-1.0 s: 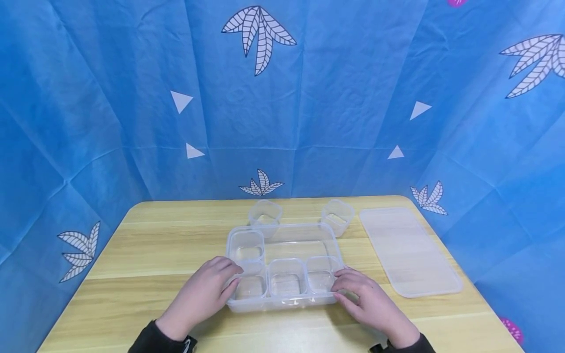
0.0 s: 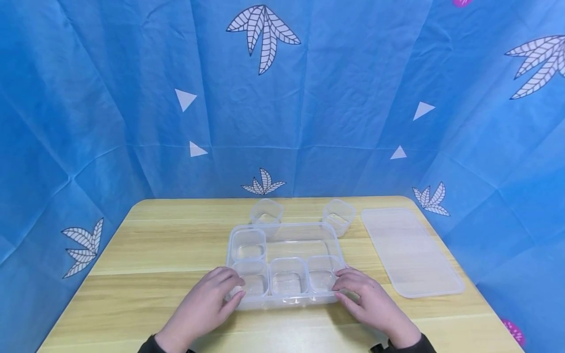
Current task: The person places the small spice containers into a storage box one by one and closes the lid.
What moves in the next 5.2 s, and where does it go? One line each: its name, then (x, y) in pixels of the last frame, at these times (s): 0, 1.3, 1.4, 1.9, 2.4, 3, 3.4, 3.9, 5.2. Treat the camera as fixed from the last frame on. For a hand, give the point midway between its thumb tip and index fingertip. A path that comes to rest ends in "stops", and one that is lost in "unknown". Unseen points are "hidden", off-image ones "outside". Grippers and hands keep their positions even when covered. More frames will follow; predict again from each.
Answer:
left hand: (237, 291) (239, 298) (239, 298) stops
right hand: (329, 295) (329, 294) (329, 294) (332, 288) (341, 268) (341, 241) (340, 230) (337, 226) (329, 223)

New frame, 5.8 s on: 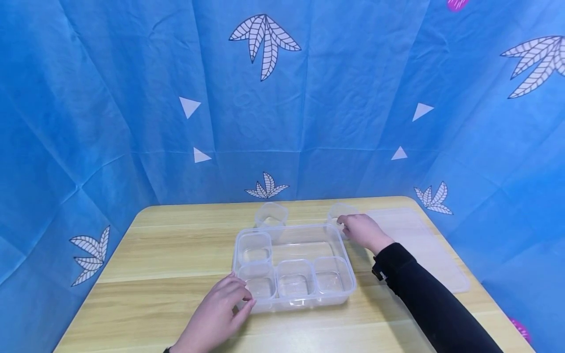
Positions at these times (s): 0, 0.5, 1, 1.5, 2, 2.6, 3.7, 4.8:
small clear plastic spice container: (343, 220) (343, 220) (345, 219) (344, 208) (338, 201) (321, 207) (299, 227) (290, 236)
right hand: (336, 227) (337, 226) (341, 221) (341, 209) (334, 204) (320, 214) (297, 237) (290, 241)

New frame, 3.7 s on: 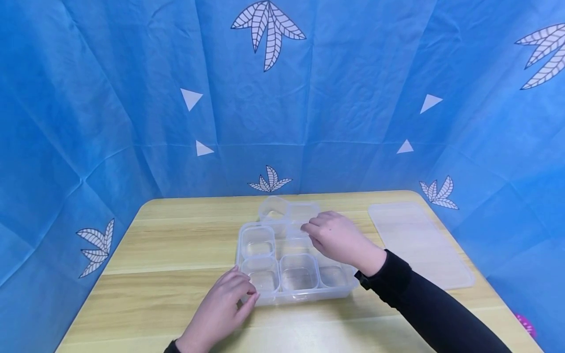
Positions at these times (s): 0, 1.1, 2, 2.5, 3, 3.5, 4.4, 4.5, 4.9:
small clear plastic spice container: (303, 223) (294, 231) (293, 235) (292, 237) (293, 239) stops
right hand: (301, 232) (294, 236) (291, 241) (292, 243) (295, 246) (293, 246) (291, 253) stops

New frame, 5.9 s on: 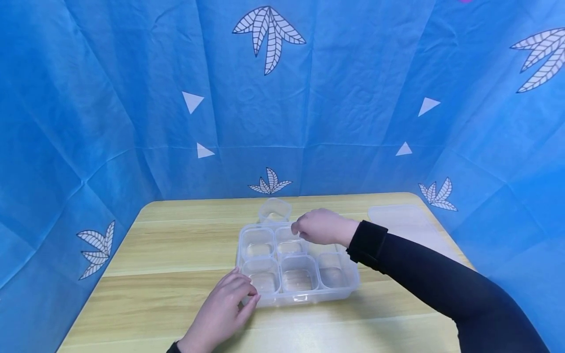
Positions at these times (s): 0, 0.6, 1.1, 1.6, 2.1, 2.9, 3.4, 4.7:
small clear plastic spice container: (275, 215) (275, 215) (275, 215) (275, 215) (275, 215) (274, 214) (276, 213) (289, 212)
right hand: (293, 236) (296, 215) (285, 203) (275, 204) (275, 208) (277, 219) (279, 220) (284, 209)

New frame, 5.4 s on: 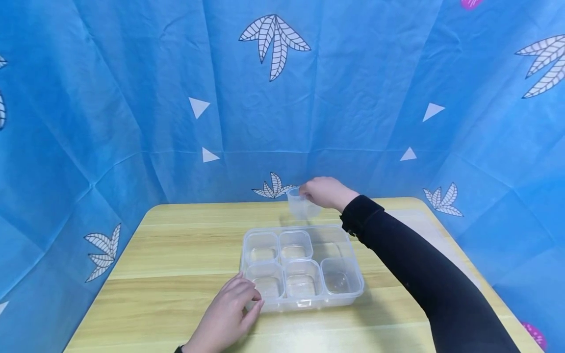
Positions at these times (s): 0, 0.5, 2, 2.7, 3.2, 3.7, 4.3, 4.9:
small clear plastic spice container: (304, 203) (310, 202) (329, 223) (330, 232) stops
right hand: (297, 197) (304, 199) (328, 227) (328, 235) (328, 237) stops

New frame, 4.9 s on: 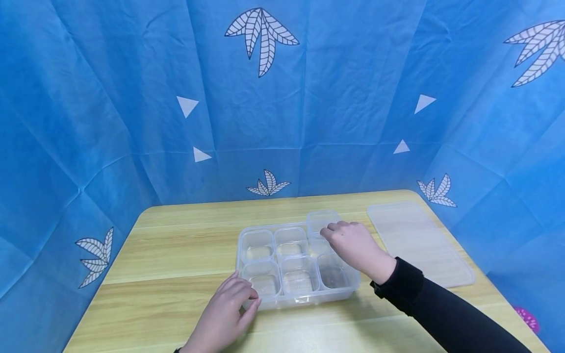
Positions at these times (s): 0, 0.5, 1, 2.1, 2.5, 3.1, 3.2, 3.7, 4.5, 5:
right hand: (322, 236) (321, 239) (321, 242) (321, 247) (324, 249) (325, 250) (324, 250) (325, 250) (324, 246) (325, 245)

